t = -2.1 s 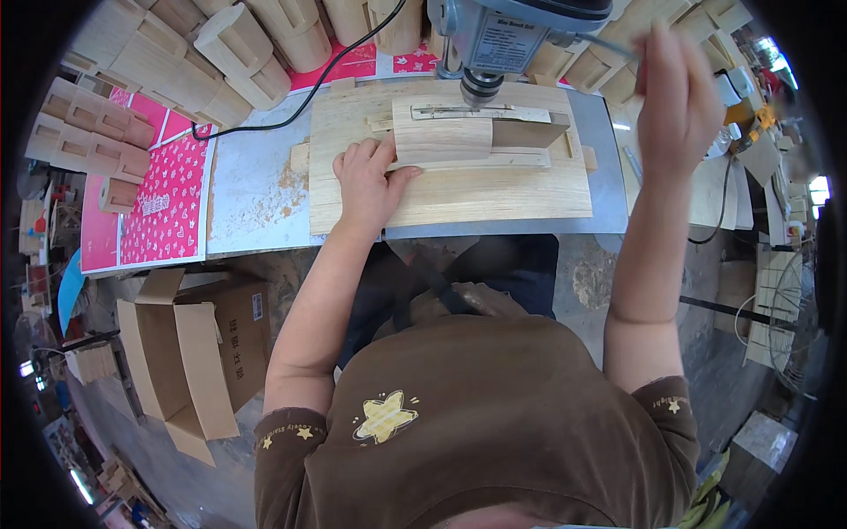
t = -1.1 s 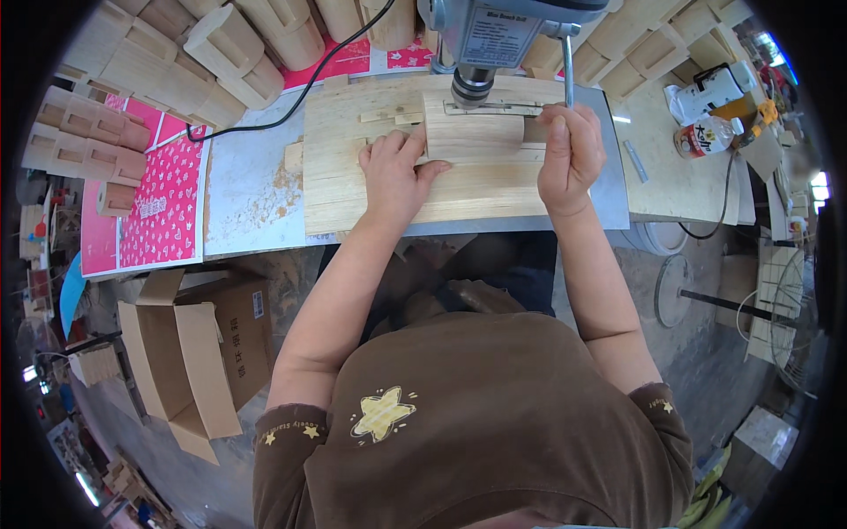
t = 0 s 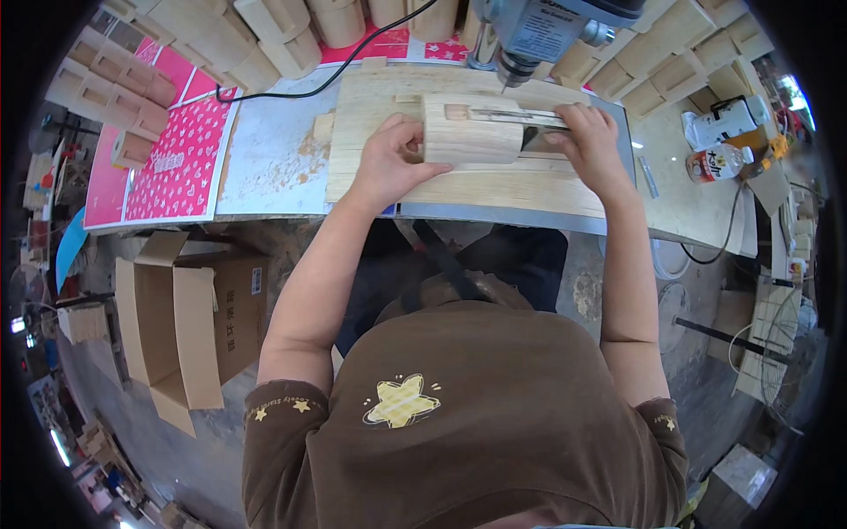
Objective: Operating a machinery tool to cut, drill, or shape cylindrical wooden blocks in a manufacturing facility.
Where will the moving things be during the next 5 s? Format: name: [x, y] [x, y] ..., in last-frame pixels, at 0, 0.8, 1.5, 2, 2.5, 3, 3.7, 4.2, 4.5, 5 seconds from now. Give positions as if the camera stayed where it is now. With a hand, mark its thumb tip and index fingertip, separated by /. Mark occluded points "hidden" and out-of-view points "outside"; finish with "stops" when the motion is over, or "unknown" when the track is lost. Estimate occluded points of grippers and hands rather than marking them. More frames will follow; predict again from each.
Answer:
slotted cylindrical wooden block: [471, 130] [233, 156] [110, 165] [111, 139] stops
slotted cylindrical wooden block: [275, 16] [275, 16] [275, 16] [275, 16] [275, 16] [277, 6] [332, 62] [422, 161] [431, 167] [502, 147]
wooden drilling jig with guide arm: [536, 143] [508, 165] [520, 173] [535, 174] [521, 172] [512, 165] [498, 170] [507, 174] [514, 173] [557, 160]
left hand: [440, 166]/[428, 139] [225, 165]/[203, 169] [104, 160]/[96, 168] [107, 134]/[97, 137] [105, 132]/[92, 140] [320, 17]/[252, 15] [327, 104]/[273, 37] [385, 192]/[413, 122] [393, 200]/[424, 137] [469, 186]/[448, 122]
right hand: [549, 137]/[554, 112] [553, 162]/[562, 136] [569, 176]/[573, 148] [579, 186]/[585, 156] [568, 180]/[574, 151] [554, 175]/[563, 145] [546, 168]/[554, 140] [545, 162]/[553, 140] [549, 163]/[556, 142] [562, 162]/[565, 123]

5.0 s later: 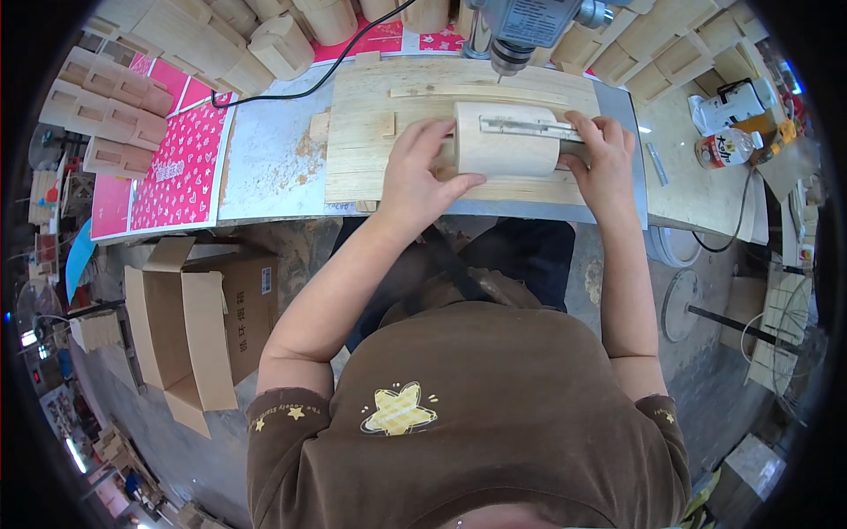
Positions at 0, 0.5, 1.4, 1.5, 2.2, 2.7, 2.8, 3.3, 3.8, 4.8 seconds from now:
slotted cylindrical wooden block: [504, 140] [467, 108] [462, 110] [464, 110] [495, 108] [498, 111] [499, 112] [497, 111] [497, 110] [382, 150]
wooden drilling jig with guide arm: [562, 152] [527, 122] [532, 127] [533, 127] [560, 127] [563, 129] [564, 130] [562, 129] [563, 127] [517, 158]
left hand: [472, 182]/[447, 118] [441, 152]/[423, 106] [439, 154]/[423, 112] [440, 153]/[424, 112] [457, 147]/[447, 116] [471, 151]/[458, 106] [471, 152]/[458, 107] [469, 152]/[457, 108] [473, 145]/[461, 115] [347, 139]/[346, 159]
right hand: [567, 153]/[568, 114] [534, 121]/[533, 79] [623, 82]/[627, 75] [617, 90]/[621, 87] outside [666, 35]/[648, 45] [631, 77]/[622, 84] [617, 88]/[610, 84] outside [571, 150]/[578, 130]

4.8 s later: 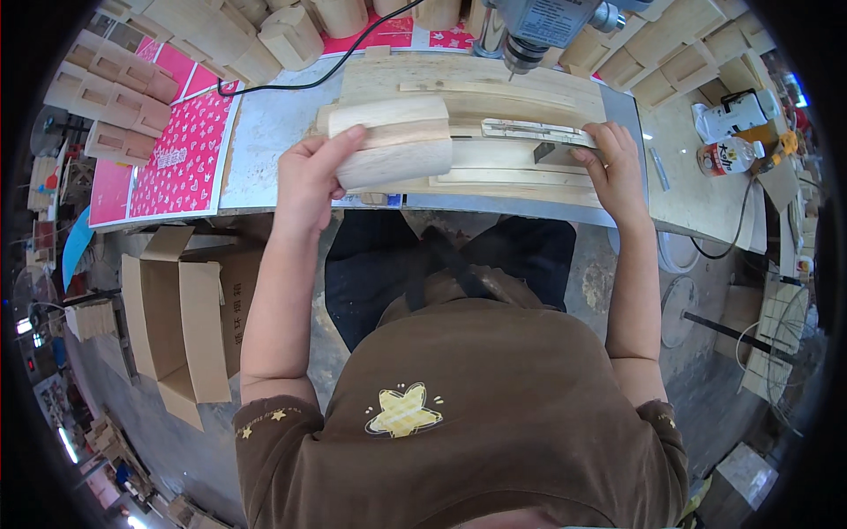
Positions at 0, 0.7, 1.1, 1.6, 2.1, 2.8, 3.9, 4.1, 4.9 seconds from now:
slotted cylindrical wooden block: [390, 142] [499, 140] [501, 105] [481, 104] [476, 108] [473, 107] [511, 109] stops
wooden drilling jig with guide arm: [523, 156] [556, 159] [558, 123] [548, 125] [545, 128] [540, 126] [567, 128] stops
drill press feed lever with red knob: hidden hidden hidden hidden [649, 39] [622, 65] [612, 69] [610, 69] hidden
left hand: [356, 129]/[353, 149] [460, 116]/[455, 143] [472, 158]/[453, 106] [449, 147]/[435, 109] [443, 150]/[428, 107] [444, 150]/[429, 109] [476, 148]/[464, 104] [477, 148]/[463, 104] [476, 141]/[463, 109]
right hand: [576, 150]/[584, 131] [567, 153]/[576, 130] [563, 121]/[573, 97] [681, 14]/outside [684, 28]/[667, 24] [620, 96]/[612, 92] [594, 106]/[590, 99] [593, 109]/[591, 103] [584, 88]/[586, 77]

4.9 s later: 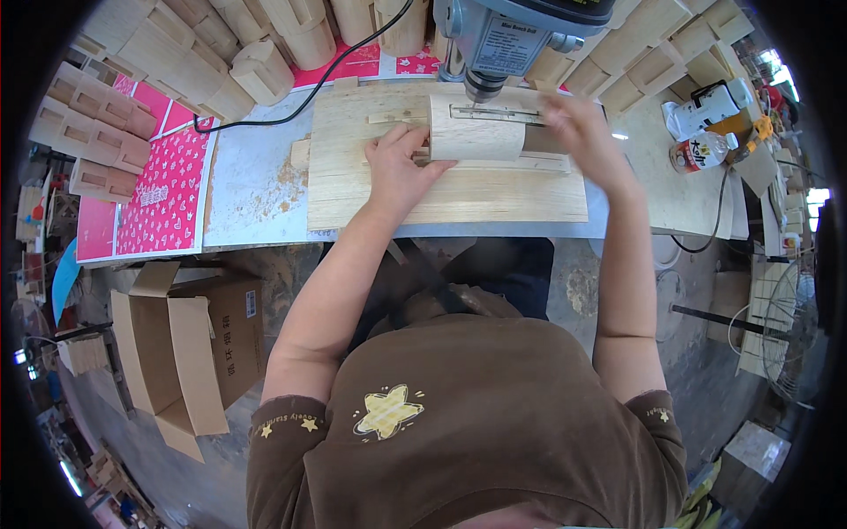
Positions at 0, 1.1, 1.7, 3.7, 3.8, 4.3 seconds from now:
slotted cylindrical wooden block: [476, 130] [404, 172] [472, 129] stops
wooden drilling jig with guide arm: [537, 144] [493, 181] [528, 144] [543, 147] stops
left hand: [448, 166]/[432, 135] [375, 150]/[371, 176] [448, 188]/[422, 139] [451, 172]/[434, 137] stops
right hand: [550, 106]/[552, 94] [533, 176]/[541, 150] [530, 139]/[539, 114] unknown

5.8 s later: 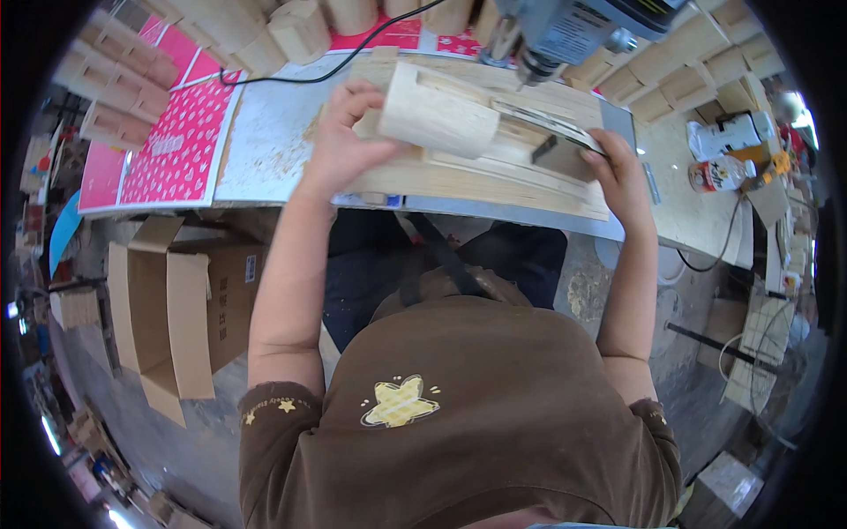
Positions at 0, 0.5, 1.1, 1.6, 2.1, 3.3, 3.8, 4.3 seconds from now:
slotted cylindrical wooden block: [439, 112] [198, 134] [180, 158] [68, 124] [84, 107] stops
slotted cylindrical wooden block: [300, 30] [300, 30] [300, 30] [300, 30] [300, 30] [319, 28] [295, 34] [419, 151]
wooden drilling jig with guide arm: [536, 156] [519, 173] [529, 176] [541, 184] [540, 189] [512, 175] [513, 177] [519, 162]
left hand: [400, 136]/[391, 106] [205, 134]/[186, 128] [206, 164]/[179, 172] [78, 123]/[63, 145] [97, 108]/[79, 125] [348, 35]/[296, 45] [324, 42]/[276, 40] [404, 180]/[406, 117]
right hand: [585, 154]/[586, 136] [588, 183]/[590, 163] [588, 189]/[593, 170] [599, 202]/[607, 179] [598, 208]/[608, 188] [572, 193]/[584, 170] [565, 193]/[578, 169] [566, 163]/[573, 139]

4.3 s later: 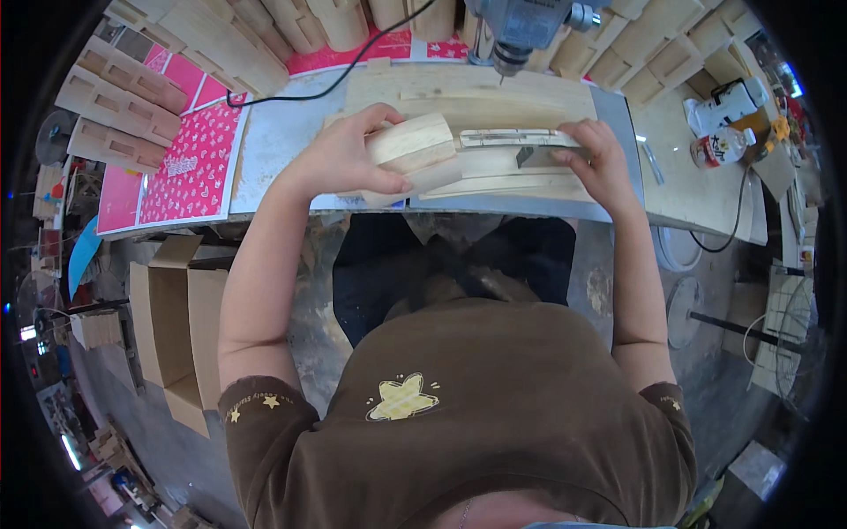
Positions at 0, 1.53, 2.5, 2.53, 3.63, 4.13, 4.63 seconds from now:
slotted cylindrical wooden block: [413, 157] [476, 114] [470, 113] [467, 116] [498, 127] [502, 119] [496, 123]
wooden drilling jig with guide arm: [512, 160] [532, 124] [535, 127] [531, 129] [561, 142] [562, 130] [556, 136]
drill press feed lever with red knob: hidden hidden [625, 31] [617, 37] [591, 14] [599, 70] [592, 60]
left hand: [400, 185]/[399, 128] [454, 162]/[436, 118] [445, 155]/[433, 118] [443, 156]/[431, 119] [472, 160]/[464, 128] [473, 154]/[466, 118] [470, 157]/[464, 125]
right hand: [558, 155]/[562, 131] [547, 122]/[552, 98] outside/[648, 6] [646, 10]/[645, 22] outside [603, 94]/[595, 101] [621, 58]/[619, 65]

